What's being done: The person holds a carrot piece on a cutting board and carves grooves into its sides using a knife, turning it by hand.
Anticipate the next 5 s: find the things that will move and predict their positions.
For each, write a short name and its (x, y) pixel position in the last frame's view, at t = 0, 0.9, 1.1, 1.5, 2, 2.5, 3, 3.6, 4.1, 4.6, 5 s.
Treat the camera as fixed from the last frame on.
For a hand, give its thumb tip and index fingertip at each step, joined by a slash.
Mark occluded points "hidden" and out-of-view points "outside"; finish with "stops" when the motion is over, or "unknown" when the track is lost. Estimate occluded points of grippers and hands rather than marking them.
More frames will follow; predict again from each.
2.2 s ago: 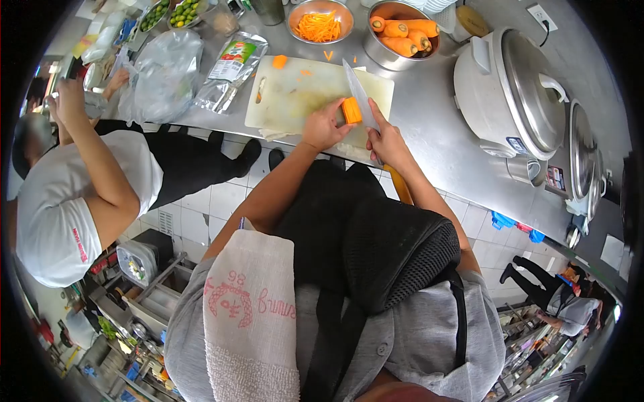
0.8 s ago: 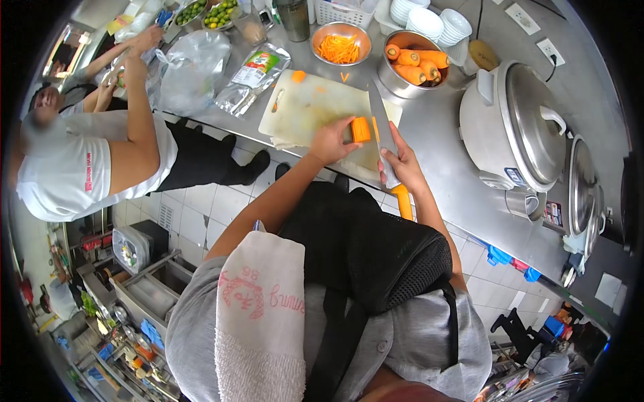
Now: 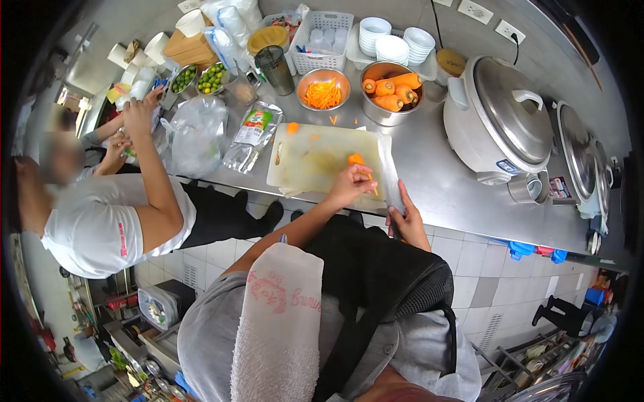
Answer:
grooved carrot piece: (356, 160) (358, 169) (355, 154) (340, 136) (342, 132) (335, 150) (328, 154) (333, 154) (346, 156) (354, 158) (354, 157)
chef's knife with yellow handle: (392, 191) (400, 177) (391, 171) (389, 170) (389, 171) (386, 168) (385, 167) (385, 167) (385, 168) (389, 172) (391, 173)
left hand: (374, 182)/(371, 173) (359, 178)/(362, 152) (364, 172)/(351, 138) (354, 146)/(332, 118) (354, 142)/(340, 116) (338, 163)/(339, 133) (325, 170)/(332, 141) (332, 170)/(338, 142) (347, 172)/(349, 144) (362, 170)/(353, 146) (360, 171)/(353, 142)
right hand: (389, 210)/(397, 182) (403, 193)/(404, 167) (398, 187)/(394, 161) (396, 187)/(391, 162) (397, 187)/(390, 162) (396, 186)/(390, 160) (395, 185)/(389, 159) (396, 185)/(390, 160) (395, 186)/(389, 160) (396, 187)/(389, 162) (399, 189)/(393, 163)

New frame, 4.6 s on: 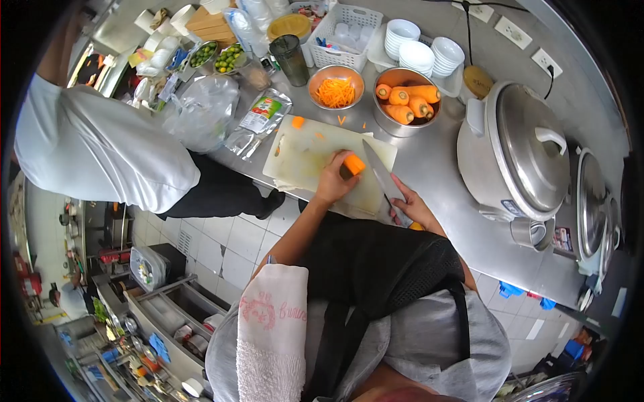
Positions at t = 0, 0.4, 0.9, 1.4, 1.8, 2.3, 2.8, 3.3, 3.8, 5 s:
grooved carrot piece: (353, 164) (353, 164) (364, 170) stops
chef's knife with yellow handle: (387, 185) (389, 187) (389, 189) (381, 193) (377, 192) (377, 192) stops
left hand: (359, 177)/(354, 152) (356, 178)/(355, 148) (363, 187)/(369, 157) (363, 184)/(370, 157) (363, 185)/(372, 158) (363, 184)/(373, 158) (363, 185)/(368, 156) stops
right hand: (391, 202)/(390, 174) (393, 205)/(393, 176) (387, 207)/(397, 179) (375, 205)/(390, 181) (372, 203)/(385, 178) (372, 204)/(386, 180) (374, 205)/(386, 179) (372, 205)/(384, 180) (366, 202)/(382, 179) (370, 199)/(385, 176)

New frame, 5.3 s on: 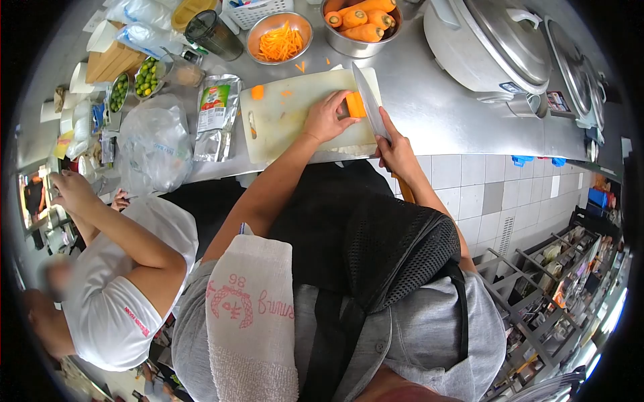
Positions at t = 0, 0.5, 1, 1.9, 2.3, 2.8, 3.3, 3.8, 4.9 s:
chef's knife with yellow handle: (377, 123) (376, 123) (374, 121) (378, 125) (380, 124) (370, 125) (407, 128) (411, 119) (395, 106)
thin carrot sliver: hidden hidden hidden hidden (369, 107) (352, 105) hidden hidden hidden
left hand: (359, 121)/(351, 92) (360, 120)/(351, 92) (358, 121)/(350, 91) (361, 121)/(351, 92) (359, 122)/(347, 92) (362, 119)/(357, 117) (277, 41)/(278, 29) (350, 115)/(361, 99) (360, 119)/(334, 97)
right hand: (379, 138)/(381, 108) (376, 139)/(380, 109) (375, 134)/(377, 105) (373, 137)/(379, 105) (376, 137)/(385, 106) (370, 147)/(377, 114) (404, 149)/(414, 120) (411, 132)/(413, 104) (403, 124)/(394, 96)

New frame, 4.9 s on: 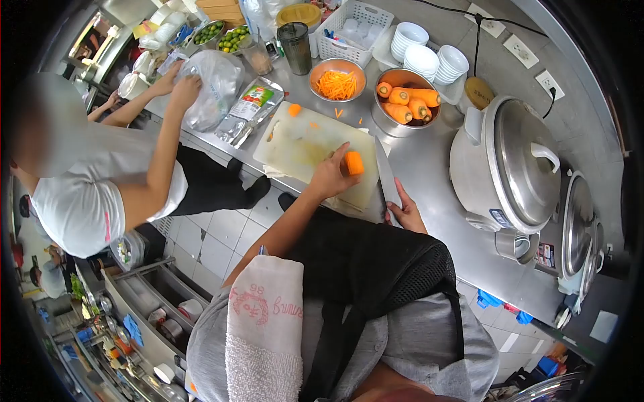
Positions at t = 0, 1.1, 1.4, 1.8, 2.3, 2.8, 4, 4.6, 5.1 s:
chef's knife with yellow handle: (389, 187) (380, 169) (379, 168) (379, 169) (380, 170) (381, 168) (383, 160) (380, 166) (380, 168)
left hand: (354, 179)/(346, 149) (358, 170)/(365, 151) (358, 170)/(366, 152) (358, 169)/(367, 152) (360, 169)/(355, 141) stops
right hand: (387, 204)/(394, 178) (378, 180)/(381, 153) (377, 181)/(380, 153) (378, 182)/(379, 154) (380, 181)/(380, 153) (381, 178)/(379, 150) (382, 174)/(385, 145) (377, 177)/(380, 150) (378, 179)/(380, 151)

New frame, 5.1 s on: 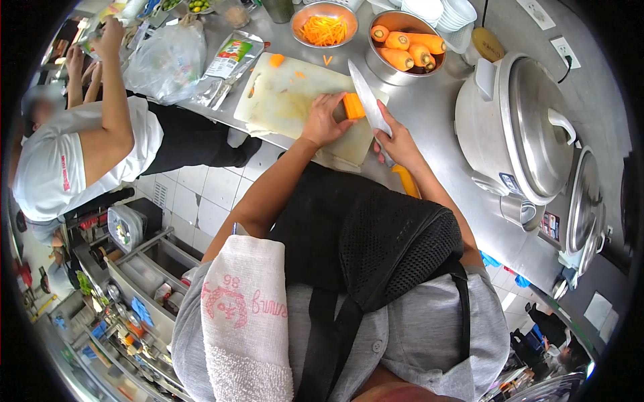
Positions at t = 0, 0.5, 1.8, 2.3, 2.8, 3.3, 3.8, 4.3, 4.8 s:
grooved carrot piece: (353, 106) (354, 106) (353, 114) (348, 115) (348, 115) (348, 115) (343, 111) (323, 82) (314, 76)
chef's knife with yellow handle: (377, 120) (375, 120) (375, 123) (379, 126) (366, 116) (392, 133) (382, 135) (380, 134) (380, 130)
thin carrot sliver: hidden hidden (364, 115) (357, 113) (350, 111) hidden hidden hidden hidden
left hand: (354, 122)/(346, 92) (353, 122)/(345, 92) (350, 127)/(344, 98) (346, 129)/(339, 94) (354, 117)/(344, 103) (319, 32)/(319, 22) (347, 125)/(349, 96) (334, 104)/(321, 60) (334, 102)/(325, 60)
right hand: (375, 132)/(376, 101) (373, 134)/(373, 103) (374, 135)/(373, 105) (379, 146)/(379, 113) (368, 143)/(371, 108) (391, 156)/(400, 127) (384, 158)/(390, 130) stops

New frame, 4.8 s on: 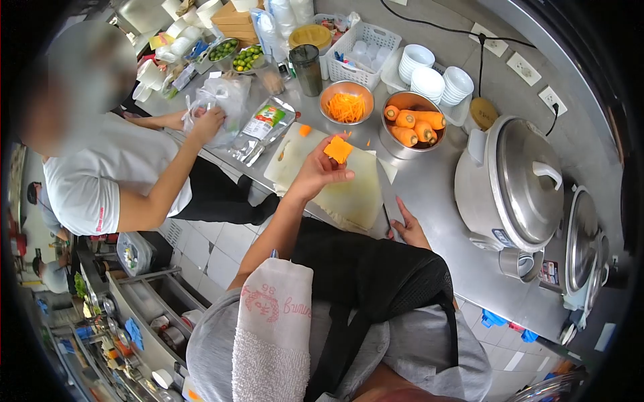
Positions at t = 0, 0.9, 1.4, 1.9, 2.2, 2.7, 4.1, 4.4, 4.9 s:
grooved carrot piece: (338, 150) (344, 163) (344, 163) (365, 182) stops
left hand: (352, 172)/(347, 137) (360, 178)/(357, 146) (360, 180)/(358, 148) (367, 196)/(367, 171) (364, 194)/(360, 174) (364, 194)/(367, 174) (364, 194)/(350, 185) (365, 193)/(350, 187) (364, 193)/(361, 178)
right hand: (391, 222)/(397, 196) (391, 221)/(396, 196) (392, 220)/(396, 195) (391, 222)/(396, 195) (393, 213)/(395, 185) (383, 207)/(383, 178) (386, 204)/(382, 176) (380, 207)/(380, 179) (382, 201)/(383, 174)

